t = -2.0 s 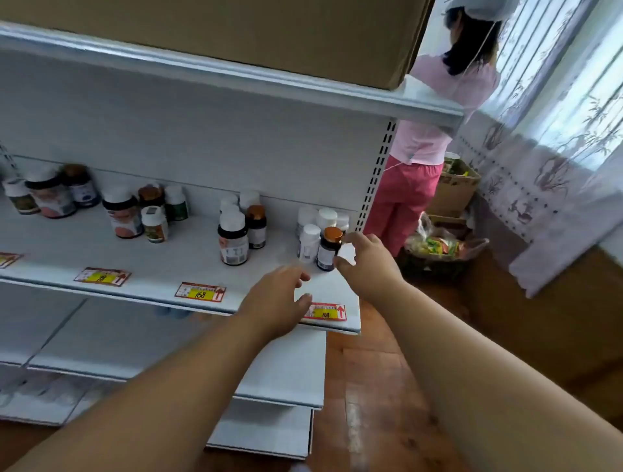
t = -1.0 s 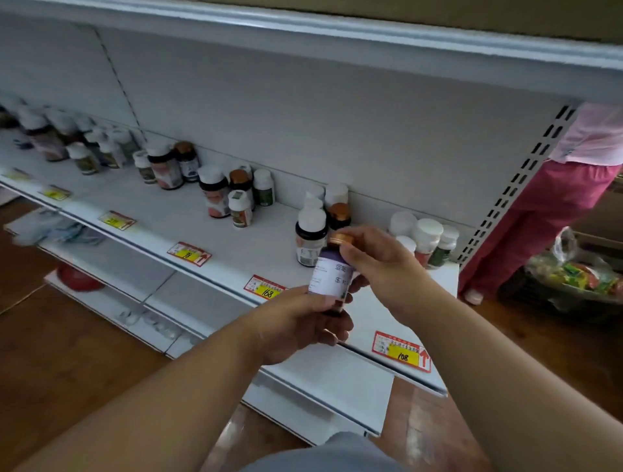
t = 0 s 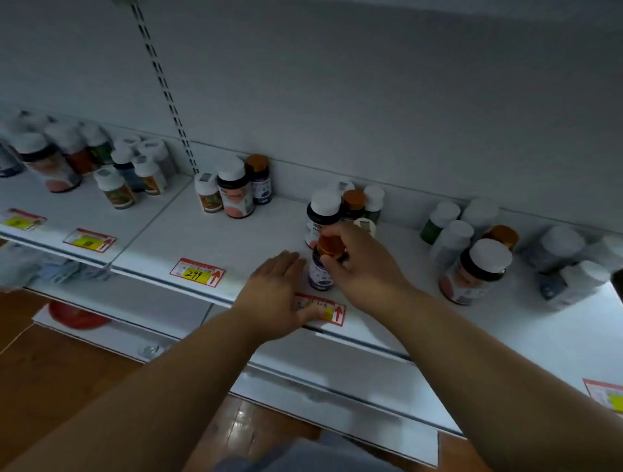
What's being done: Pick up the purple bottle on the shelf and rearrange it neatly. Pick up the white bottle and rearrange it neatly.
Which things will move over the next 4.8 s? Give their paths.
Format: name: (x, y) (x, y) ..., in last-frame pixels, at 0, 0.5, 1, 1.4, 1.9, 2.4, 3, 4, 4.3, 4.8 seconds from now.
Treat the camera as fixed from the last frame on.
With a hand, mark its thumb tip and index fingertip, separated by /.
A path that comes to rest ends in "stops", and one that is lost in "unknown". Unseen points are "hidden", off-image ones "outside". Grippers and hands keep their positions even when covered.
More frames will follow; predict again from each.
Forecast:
purple bottle with orange cap: (325, 263) (303, 264) stops
white bottle with blue label: (576, 284) (576, 284) (576, 284) (576, 284) (572, 286) (434, 283) outside outside outside outside
left hand: (327, 306)/(302, 256) (304, 300)/(299, 253) (308, 323)/(307, 308) (509, 346)/(505, 321) (557, 335)/(543, 306) (443, 311)/(430, 294) outside outside outside outside
right hand: (322, 255)/(323, 236) (297, 264)/(304, 238) (353, 281)/(362, 260) (561, 306)/(570, 303) (588, 279)/(606, 271) (448, 276)/(456, 249) outside outside outside outside

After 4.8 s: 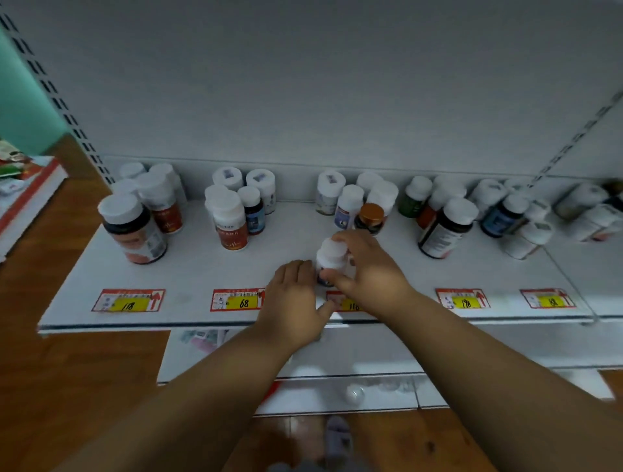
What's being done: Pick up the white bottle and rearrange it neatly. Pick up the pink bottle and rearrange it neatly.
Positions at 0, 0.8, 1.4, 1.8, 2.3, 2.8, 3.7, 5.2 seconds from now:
left hand: (331, 300)/(313, 277) outside outside outside outside outside outside/(583, 270) outside
right hand: (324, 273)/(333, 240) outside outside outside outside outside outside outside

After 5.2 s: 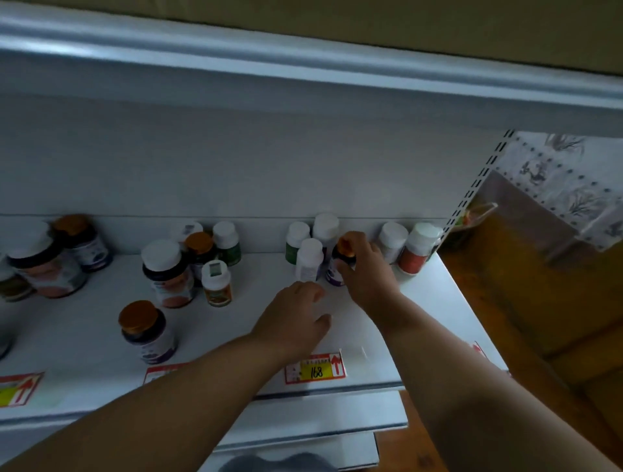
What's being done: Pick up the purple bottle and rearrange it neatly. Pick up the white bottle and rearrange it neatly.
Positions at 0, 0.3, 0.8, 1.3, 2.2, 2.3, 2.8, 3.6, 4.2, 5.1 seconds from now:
purple bottle with orange cap: (341, 261) (339, 288) (260, 331) (184, 326) hidden hidden hidden hidden hidden hidden
white bottle with blue label: (310, 260) (310, 260) (310, 260) (310, 260) (305, 272) (311, 277) (125, 348) outside outside outside
left hand: (331, 310)/(322, 285) (344, 308)/(322, 279) (252, 362)/(228, 329) (157, 337)/(159, 294) (215, 317)/(215, 297) (231, 317)/(229, 295) (138, 383)/(143, 353) outside outside outside
right hand: (337, 261)/(344, 240) (350, 272)/(351, 260) (255, 326)/(248, 301) (175, 332)/(169, 300) (307, 268)/(305, 245) (304, 270)/(308, 248) (108, 324)/(102, 311) unknown

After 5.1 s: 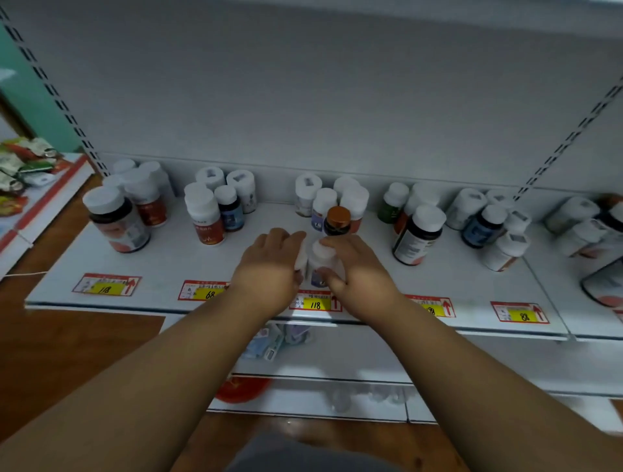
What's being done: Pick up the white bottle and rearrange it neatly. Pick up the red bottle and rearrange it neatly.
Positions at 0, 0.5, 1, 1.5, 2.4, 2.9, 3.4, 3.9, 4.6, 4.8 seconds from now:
white bottle with blue label: (303, 255) (294, 264) stops
red-label bottle with white cap: outside outside outside outside outside outside outside (522, 311) (405, 261) (406, 264)
left hand: (291, 284)/(292, 241) (570, 331)/(570, 298) outside outside outside outside outside (540, 353)/(494, 315) (422, 305)/(383, 282) (418, 313)/(382, 280)
right hand: (324, 273)/(324, 244) (622, 307)/outside outside outside outside outside outside (553, 313)/(557, 288) (407, 261)/(408, 237) (407, 266)/(412, 241)

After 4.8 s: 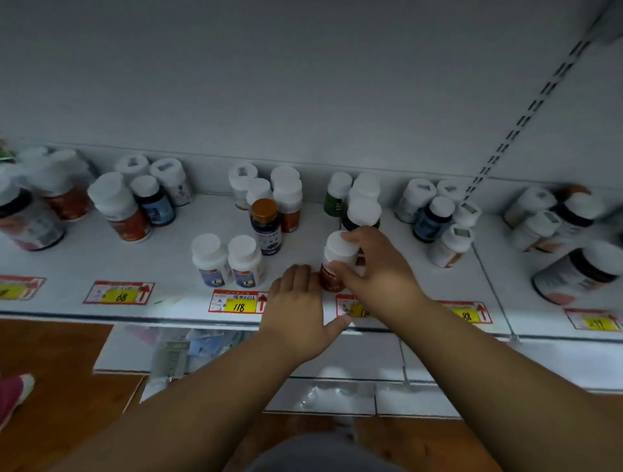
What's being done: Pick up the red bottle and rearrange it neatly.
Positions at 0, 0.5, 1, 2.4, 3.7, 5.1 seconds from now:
red-label bottle with white cap: outside outside outside outside outside (373, 263)
left hand: (348, 314)/(318, 278) (388, 339)/(383, 313) outside outside outside (353, 268)/(345, 228)
right hand: (333, 263)/(342, 237) (395, 292)/(408, 267) outside outside outside (376, 261)/(373, 233)

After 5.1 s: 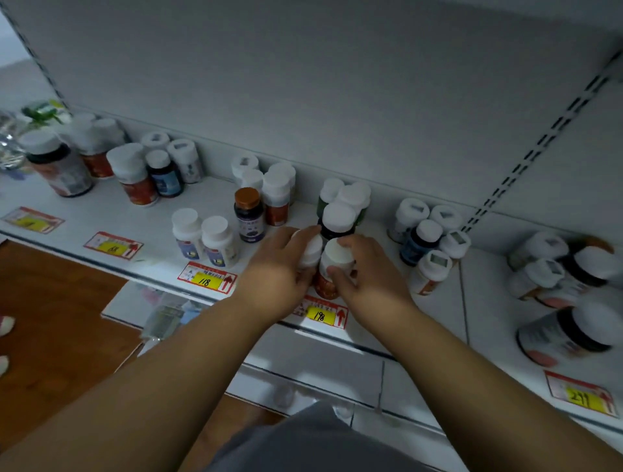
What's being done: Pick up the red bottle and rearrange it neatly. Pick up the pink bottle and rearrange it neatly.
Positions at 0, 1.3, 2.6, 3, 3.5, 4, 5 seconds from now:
dark bottle with pink label and white cap: (569, 334) hidden (581, 331) outside outside hidden hidden
dark bottle with pink label and white cap: (338, 222) (458, 278) (612, 348) (621, 350) (621, 350) hidden hidden
left hand: (311, 269)/(312, 228) (442, 303)/(450, 282) (592, 351)/(596, 295) outside outside outside outside
right hand: (331, 266)/(338, 239) (526, 224)/(528, 232) (609, 350)/outside outside outside outside outside

